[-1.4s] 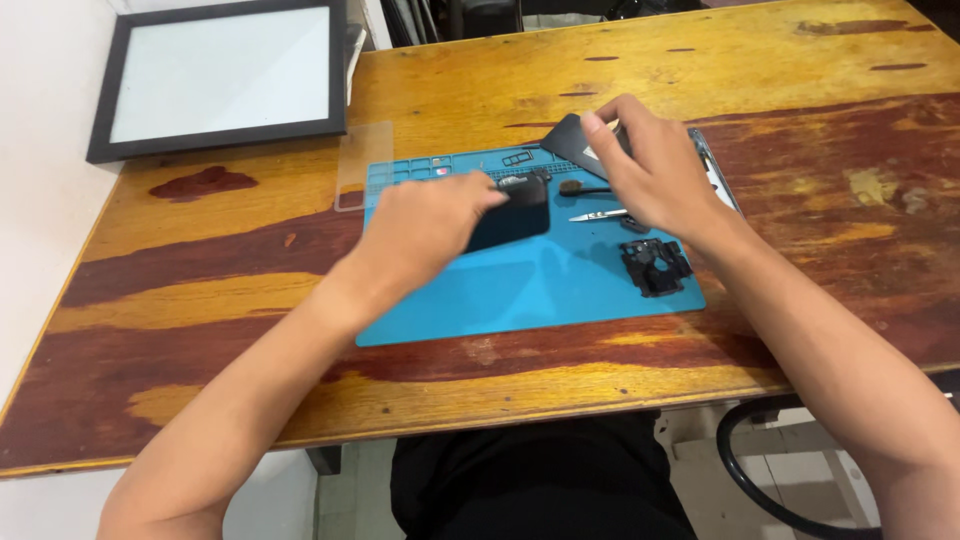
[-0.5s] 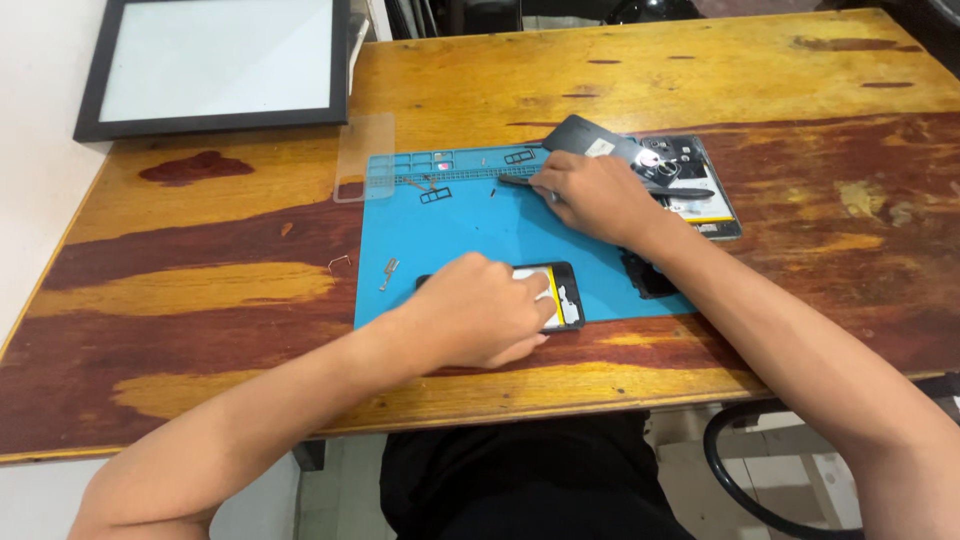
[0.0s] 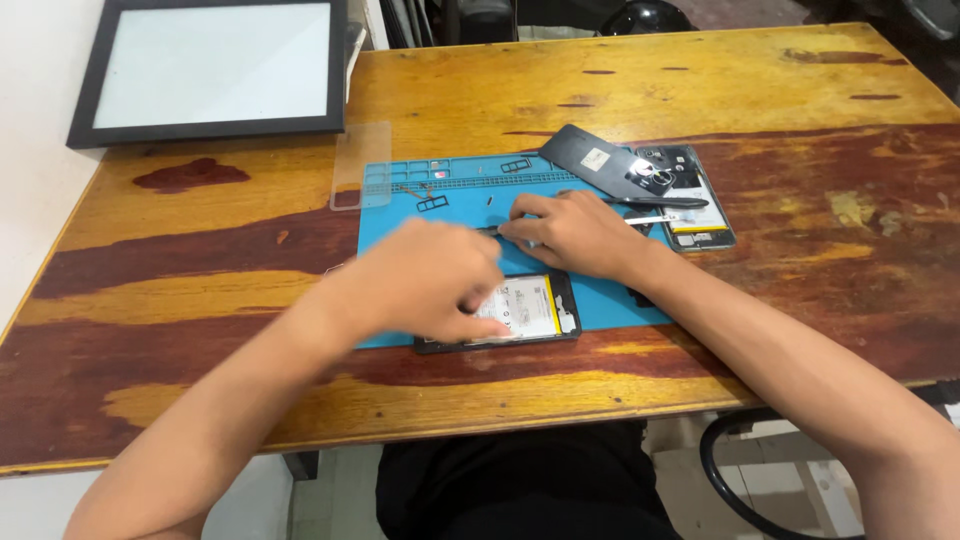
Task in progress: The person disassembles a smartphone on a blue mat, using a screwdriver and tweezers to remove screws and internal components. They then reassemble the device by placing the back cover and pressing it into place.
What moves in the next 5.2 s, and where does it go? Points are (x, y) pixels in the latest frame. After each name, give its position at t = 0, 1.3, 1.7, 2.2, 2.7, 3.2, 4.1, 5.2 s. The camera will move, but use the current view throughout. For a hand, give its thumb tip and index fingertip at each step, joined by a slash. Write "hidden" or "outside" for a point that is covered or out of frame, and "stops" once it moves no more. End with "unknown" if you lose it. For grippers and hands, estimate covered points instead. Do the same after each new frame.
black smartphone with open back: (498, 312) (488, 272) (489, 266) (499, 222) (450, 231) (442, 233) (469, 234) (513, 243)
small black cleaning brush: (492, 229) (561, 204) (561, 204) (561, 204) (561, 204) (561, 204) (561, 204) hidden
left hand: (493, 339)/(457, 308) (469, 315)/(461, 241) (448, 318)/(472, 229) (477, 212)/(448, 203) (357, 128)/(468, 142) (399, 141)/(452, 161) (454, 170)/(488, 166) (512, 232)/(534, 217)
right hand: (521, 238)/(507, 228) (534, 258)/(529, 191) (522, 309)/(500, 236) (536, 211)/(531, 197) (483, 242)/(475, 263) (476, 281)/(475, 217) (486, 282)/(494, 222) (539, 223)/(540, 150)

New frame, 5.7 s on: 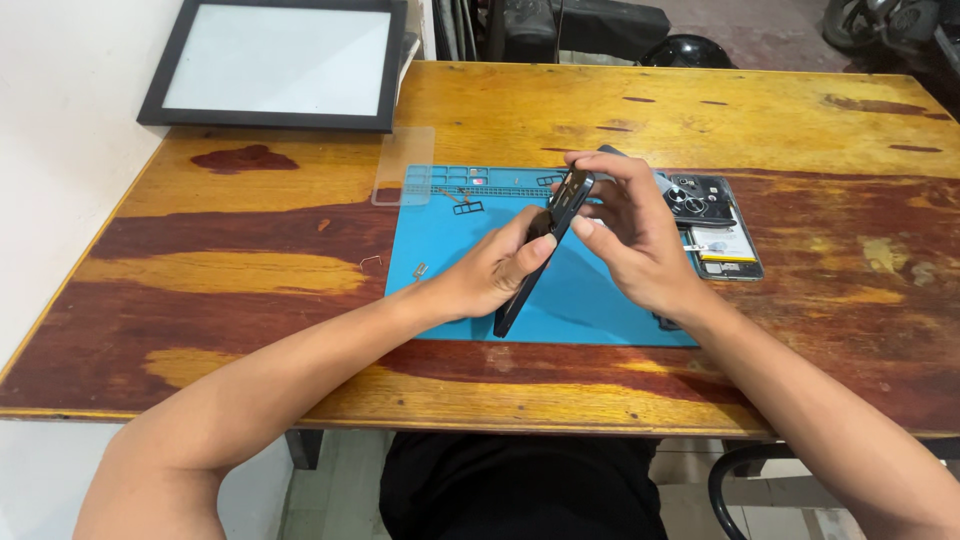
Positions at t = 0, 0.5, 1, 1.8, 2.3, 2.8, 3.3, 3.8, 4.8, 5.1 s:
left hand: (548, 241)/(560, 235) (529, 218)/(553, 230) (525, 211)/(555, 229) (533, 232)/(560, 219) (531, 229)/(563, 221) (538, 238)/(561, 232) stops
right hand: (577, 223)/(582, 167) (545, 267)/(572, 147) (540, 275)/(575, 142) (551, 254)/(579, 155) (554, 258)/(571, 153) (566, 249)/(579, 161) (573, 243)/(582, 165) (578, 227)/(583, 169) (592, 212)/(585, 169) (591, 214)/(585, 170)

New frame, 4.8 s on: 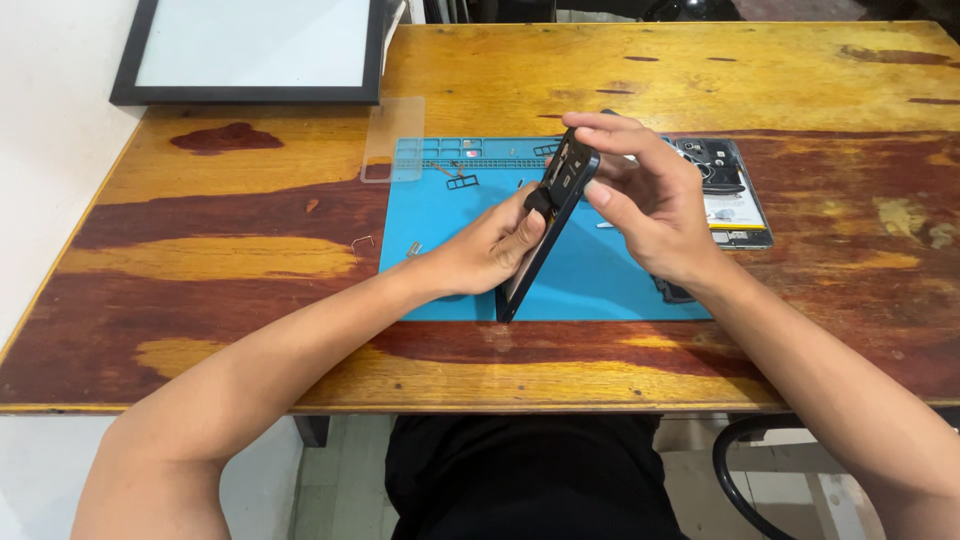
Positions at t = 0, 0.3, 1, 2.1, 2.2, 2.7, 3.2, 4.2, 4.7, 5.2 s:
black smartphone with open back: (546, 224) (546, 226) (547, 228) (558, 238) (564, 236) (569, 232) (550, 245) (516, 169) (510, 173) (495, 164)
left hand: (536, 221)/(567, 213) (535, 222)/(568, 207) (543, 232)/(560, 219) (559, 259)/(546, 216) (570, 253)/(549, 224) (574, 242)/(574, 205) (567, 298)/(580, 207) (511, 149)/(541, 173) (508, 159)/(523, 165) (479, 150)/(499, 161)
right hand: (590, 188)/(581, 142) (589, 190)/(581, 143) (595, 188)/(586, 150) (614, 204)/(602, 178) (618, 201)/(604, 176) (644, 170)/(569, 139) (614, 176)/(575, 170) (558, 210)/(549, 185) (561, 211)/(546, 163) (555, 224)/(536, 164)

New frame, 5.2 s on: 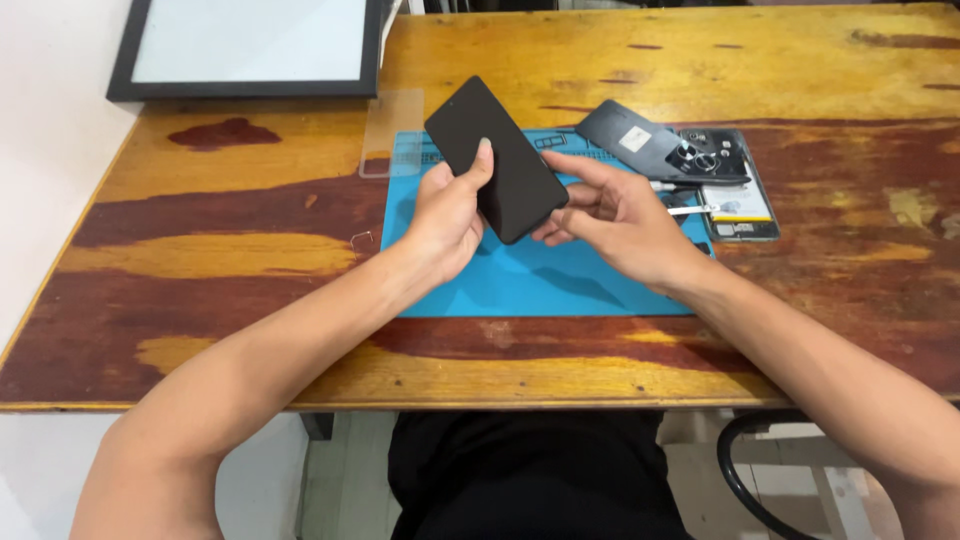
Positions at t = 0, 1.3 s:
right hand: (558, 220)/(538, 159) (583, 202)/(550, 153)

